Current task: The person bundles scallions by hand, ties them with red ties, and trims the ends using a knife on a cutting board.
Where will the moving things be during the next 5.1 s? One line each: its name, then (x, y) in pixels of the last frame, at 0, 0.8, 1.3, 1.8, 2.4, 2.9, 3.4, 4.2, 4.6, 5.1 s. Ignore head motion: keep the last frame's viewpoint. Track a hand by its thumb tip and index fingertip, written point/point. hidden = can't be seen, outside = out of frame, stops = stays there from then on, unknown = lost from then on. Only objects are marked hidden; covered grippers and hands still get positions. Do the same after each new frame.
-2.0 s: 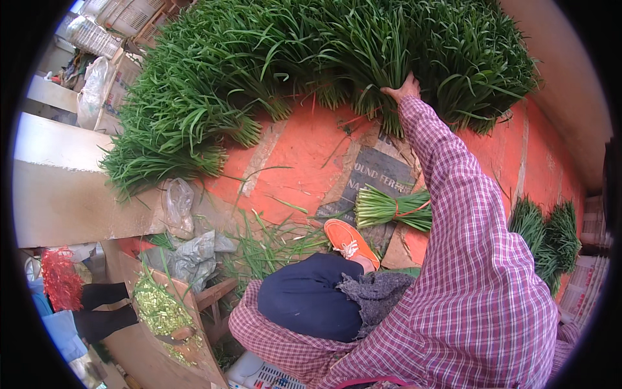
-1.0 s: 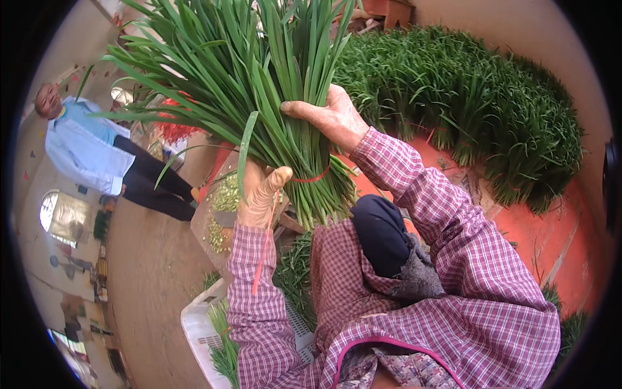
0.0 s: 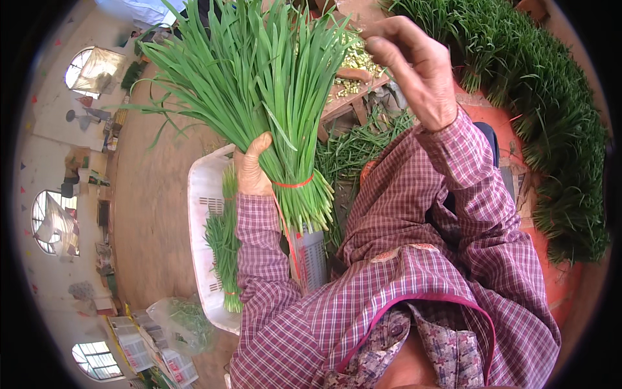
scallion bundle with red tie: (282, 126) (288, 131) (292, 129) (299, 129) (306, 120) (293, 117) (353, 96) (313, 120) stops
left hand: (266, 137)/(261, 114) (283, 140)/(274, 118) (288, 141)/(278, 118) (297, 136)/(283, 119) (314, 134)/(296, 115) (288, 119)/(278, 100) (275, 120)/(283, 106) (316, 143)/(297, 114) (313, 149)/(296, 120) (323, 150)/(302, 118)
right hand: (368, 43)/(367, 39) (316, 76)/(318, 72) (317, 99)/(323, 87) (328, 90)/(333, 80) (319, 108)/(323, 94) (368, 75)/(380, 44) (360, 118)/(348, 109) (354, 92)/(359, 85) (331, 73)/(330, 63) (356, 30)/(354, 33)

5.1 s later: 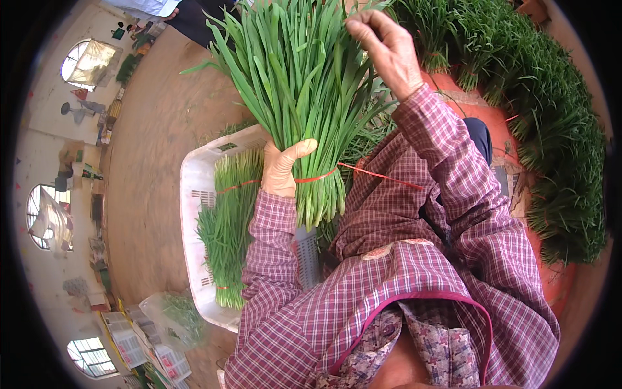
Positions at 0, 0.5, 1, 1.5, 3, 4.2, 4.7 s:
scallion bundle with red tie: (304, 117) (304, 122) (301, 122) (302, 113) (269, 144) (247, 124) (246, 127)
knife with wooden handle: (309, 68) (309, 68) (309, 68) (309, 68) (309, 68) (317, 57) (315, 75)
left hand: (314, 145)/(294, 113) (322, 148)/(299, 117) (318, 143)/(295, 115) (319, 140)/(290, 107) (258, 103)/(223, 63) (307, 112)/(277, 69) (303, 104)/(278, 80)
right hand: (351, 23)/(350, 27) (304, 84)/(307, 74) (312, 94)/(312, 86) (306, 90)/(312, 85) (251, 137)/(260, 86) (339, 86)/(344, 71) (346, 108)/(345, 90)

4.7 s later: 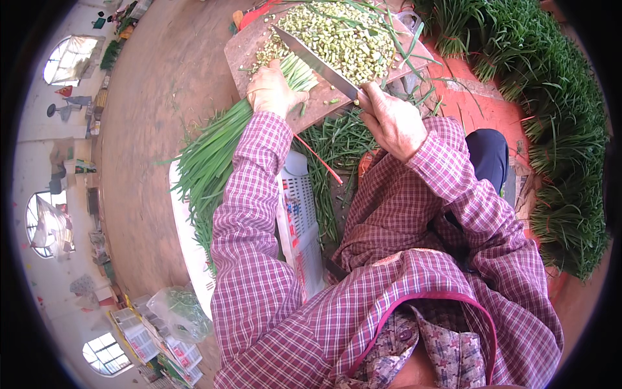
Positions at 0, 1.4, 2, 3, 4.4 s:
scallion bundle with red tie: (238, 124) (252, 138) (238, 147) (237, 195) (235, 203)
knife with wooden handle: (328, 73) (330, 55) hidden hidden (338, 84)
left hand: (305, 94)/(274, 66) (283, 119)/(237, 71) (264, 132)/(228, 88) (259, 182)/(207, 146) (253, 189)/(196, 164)
right hand: (363, 112)/(364, 90) (351, 69)/(349, 61) (294, 84)/(303, 70) (297, 147)/(301, 115) (308, 156)/(307, 132)

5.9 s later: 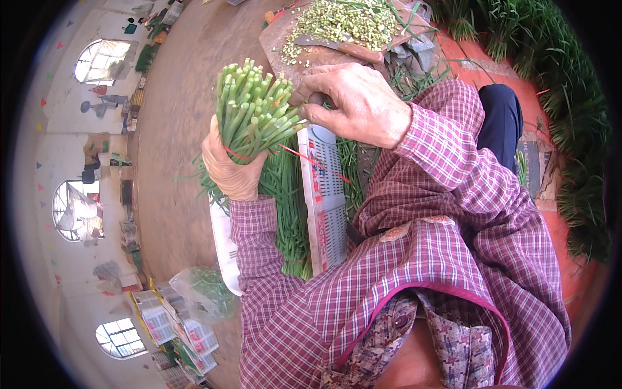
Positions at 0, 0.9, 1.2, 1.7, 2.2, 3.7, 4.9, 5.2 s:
scallion bundle with red tie: (249, 156) (271, 147) (273, 146) (269, 144) (267, 139) (262, 148) (287, 144) (312, 135)
left hand: (264, 145)/(217, 116) (291, 146)/(261, 102) (292, 145)/(261, 102) (288, 142)/(259, 96) (289, 133)/(262, 87) (291, 148)/(282, 97) (303, 148)/(277, 103) (331, 137)/(310, 85)
right hand: (306, 110)/(309, 102) (326, 99)/(324, 77) (343, 88)/(344, 78) (353, 81)/(350, 70) (333, 87)/(345, 82) (316, 90)/(315, 78) (514, 154)/(514, 140) (509, 201)/(519, 177)

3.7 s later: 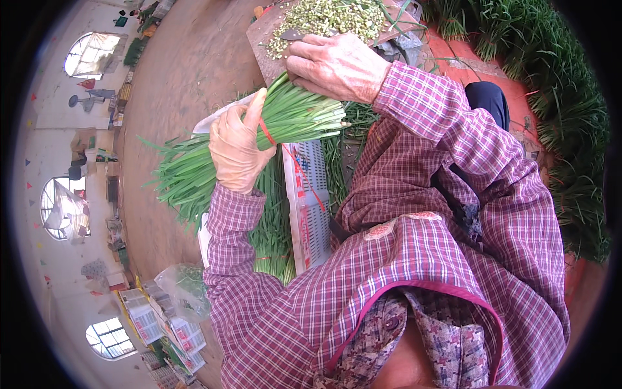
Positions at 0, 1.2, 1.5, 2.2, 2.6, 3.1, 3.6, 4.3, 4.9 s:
scallion bundle with red tie: (243, 141) (269, 138) (295, 128) (284, 120) (321, 118) (321, 118) (319, 115) (299, 131) (300, 133)
gray knitted cloth: hidden (524, 206) (524, 206) (511, 173) (519, 84) (392, 52) (423, 29) (357, 52) (344, 49)
left hand: (274, 142)/(265, 88) (286, 142)/(260, 95) (315, 130)/(294, 76) (300, 121)/(274, 71) (347, 120)/(337, 69) (353, 123)/(335, 74) (332, 123)/(329, 68) (336, 132)/(329, 84) (332, 131)/(335, 84)
right hand: (300, 80)/(299, 68) (505, 151)/(505, 138) (498, 199)/(508, 176) (507, 179)/(513, 175) (529, 77)/(533, 52) (356, 95)/(345, 75) (415, 54)/(408, 30) (379, 104)/(361, 79) (365, 91)/(358, 71)

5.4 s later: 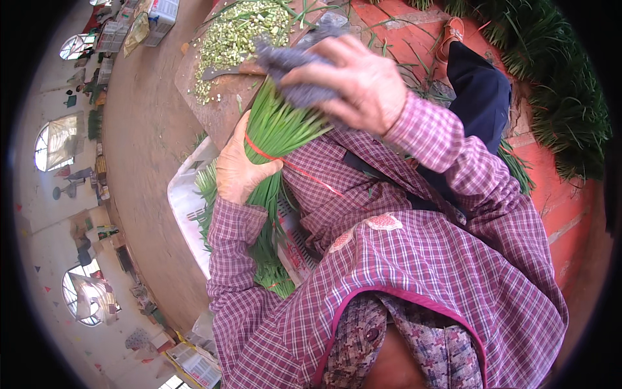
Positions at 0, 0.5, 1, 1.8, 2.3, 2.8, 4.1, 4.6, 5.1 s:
scallion bundle with red tie: (262, 165) (268, 190) (298, 214) (267, 212) (191, 190) (163, 173) (215, 103) (229, 92) (237, 102)
gray knitted cloth: (301, 78) (324, 62) (335, 77) (345, 104) (342, 159) (343, 173) stops
left hand: (282, 162)/(249, 110) (266, 180)/(270, 144) (273, 204)/(289, 166) (252, 199)/(257, 168) (142, 176)/(139, 162) (109, 202)/(111, 185) (157, 116)/(169, 86) (187, 99)/(187, 76) (183, 108)/(186, 88)
right hand: (322, 96)/(303, 79) (339, 78)/(318, 50) (341, 93)/(319, 66) (337, 119)/(330, 97) (352, 206)/(325, 183) (302, 222)/(284, 207) (381, 101)/(377, 120) (236, 76)/(238, 51) (287, 135)/(317, 118)

